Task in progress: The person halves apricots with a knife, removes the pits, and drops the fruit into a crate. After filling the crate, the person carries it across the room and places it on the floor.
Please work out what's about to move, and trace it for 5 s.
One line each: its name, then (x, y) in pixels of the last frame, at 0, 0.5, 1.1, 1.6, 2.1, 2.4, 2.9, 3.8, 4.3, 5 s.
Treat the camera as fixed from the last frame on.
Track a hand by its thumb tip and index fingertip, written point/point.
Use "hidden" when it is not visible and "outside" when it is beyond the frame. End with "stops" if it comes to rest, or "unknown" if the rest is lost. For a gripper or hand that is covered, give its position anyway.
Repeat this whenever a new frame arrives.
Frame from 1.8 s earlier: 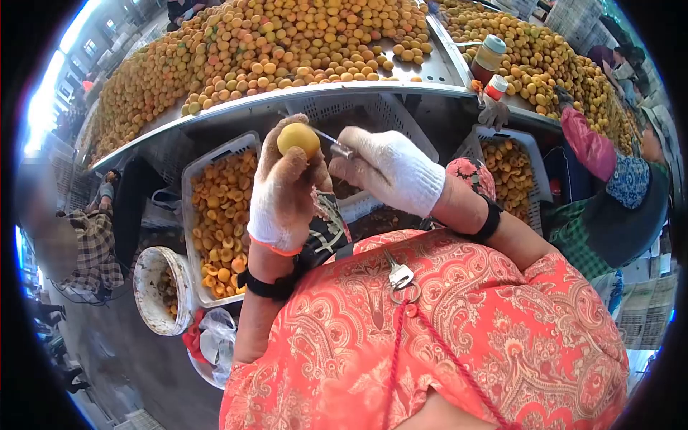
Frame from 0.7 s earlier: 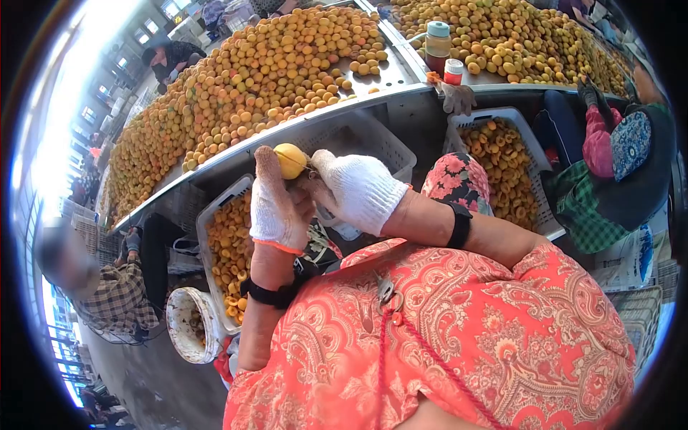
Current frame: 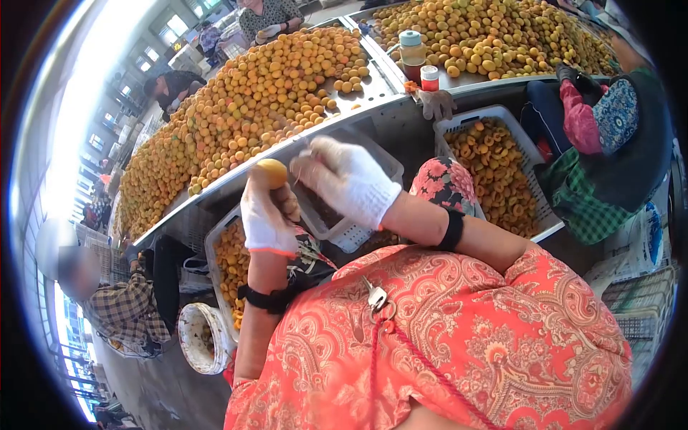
apricot: (271, 173) (321, 159) hidden hidden (277, 185) (238, 211) (254, 211) (156, 203) (277, 120) (277, 120)
red-handled knife: (301, 150) (314, 117) (277, 177) (262, 182) (281, 155) (317, 111) (269, 166) (380, 86) (403, 91) (350, 86)
left hand: (254, 164)/(276, 166) (318, 181)/(294, 166) (225, 203)/(249, 201) (223, 206)/(235, 191) (251, 196)/(266, 186) (216, 215)/(233, 196) (232, 214)/(232, 188) (156, 206)/(149, 197) (242, 136)/(244, 139) (258, 142)/(255, 134)
right hand: (297, 164)/(307, 168) (292, 151)/(298, 170) (239, 212)/(227, 183) (241, 228)/(230, 205) (256, 189)/(263, 181) (284, 147)/(281, 146) (242, 197)/(263, 190) (357, 105)/(363, 103) (399, 95)/(391, 83) (350, 76)/(354, 72)

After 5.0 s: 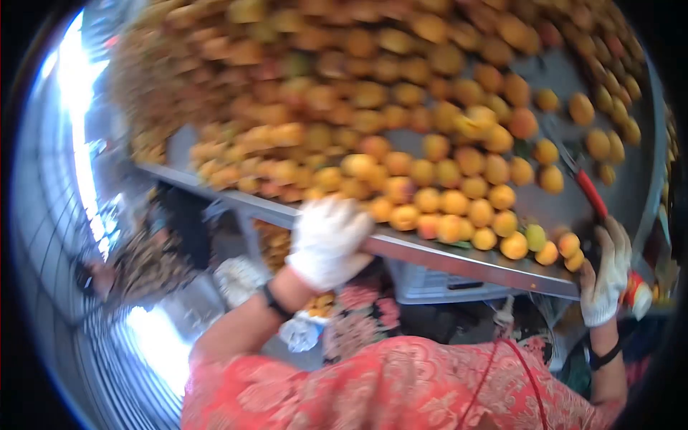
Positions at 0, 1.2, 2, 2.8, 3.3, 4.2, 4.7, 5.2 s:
white crate of apricot halves: (276, 247) (276, 247) (276, 247) (276, 247) (276, 247) (301, 255) (300, 240) (302, 248)
small white and blue bucket with red cloth and plastic bag: (300, 331) (300, 331) (300, 331) (311, 329) (334, 363) (330, 356) stops
left hand: (363, 250)/(360, 232) (332, 387)/(327, 379) (308, 356)/(312, 354) (318, 347)/(322, 340) (323, 367)/(316, 359) (305, 307)/(301, 299) (311, 310)/(307, 303) (308, 309)/(310, 306)
right hand: (590, 261)/(604, 228) (562, 266)/(564, 258) (568, 273)/(571, 248) (412, 338)/(432, 340) (309, 290)/(323, 276) (310, 235)/(318, 219) (312, 232)/(321, 214) (289, 188)/(276, 160)

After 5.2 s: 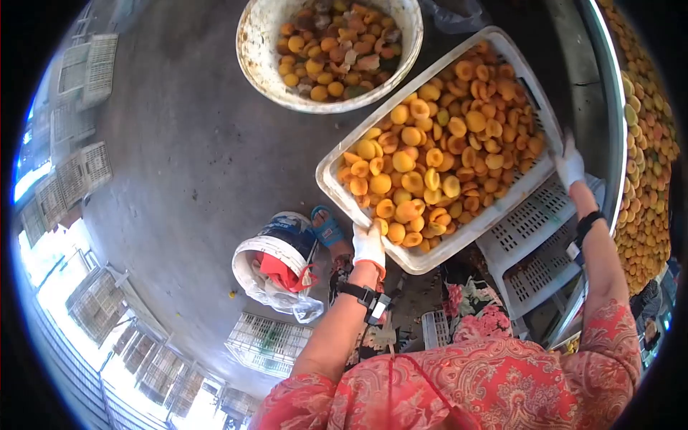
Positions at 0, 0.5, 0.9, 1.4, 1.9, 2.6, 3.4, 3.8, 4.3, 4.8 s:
white crate of apricot halves: (441, 150) (419, 168) (360, 172) (370, 176) (363, 165) stops
left hand: (380, 221)/(368, 211) (329, 200)/(327, 198) (259, 202)/(253, 197) (309, 265)/(300, 258) (303, 297)/(297, 283) (258, 331)/(258, 322) (263, 292)/(254, 272) (281, 343)/(282, 330) (279, 336)/(275, 325) (407, 289)/(410, 260)
right hand: (553, 152)/(567, 128) (536, 196)/(543, 187) (450, 244)/(457, 242) (497, 260)/(499, 248) (584, 288)/(586, 277) (582, 321)/(586, 305) (638, 307)/(641, 296) unknown

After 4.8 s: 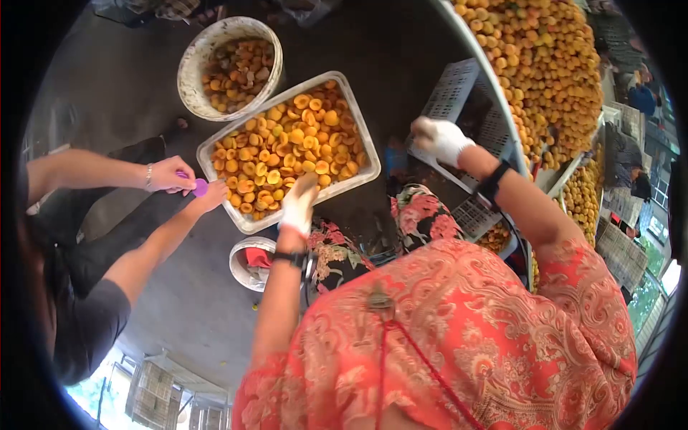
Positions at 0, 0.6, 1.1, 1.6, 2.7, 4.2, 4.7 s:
white crate of apricot halves: (288, 150) (286, 152) (294, 147) (255, 180) (196, 171) (151, 43) (140, 29)
purple token: (199, 187) (199, 187) (226, 159) hidden hidden hidden hidden
left hand: (316, 188)/(313, 174) (371, 124)/(358, 122) (353, 136)/(344, 137) (340, 156)/(331, 155) (248, 183)/(243, 182) (148, 41)/(149, 45) (138, 23)/(140, 25)
right hand: (418, 141)/(418, 132) (292, 182)/(280, 162) (220, 165)/(217, 167) (441, 118)/(435, 122) (521, 174)/(521, 173) outside outside

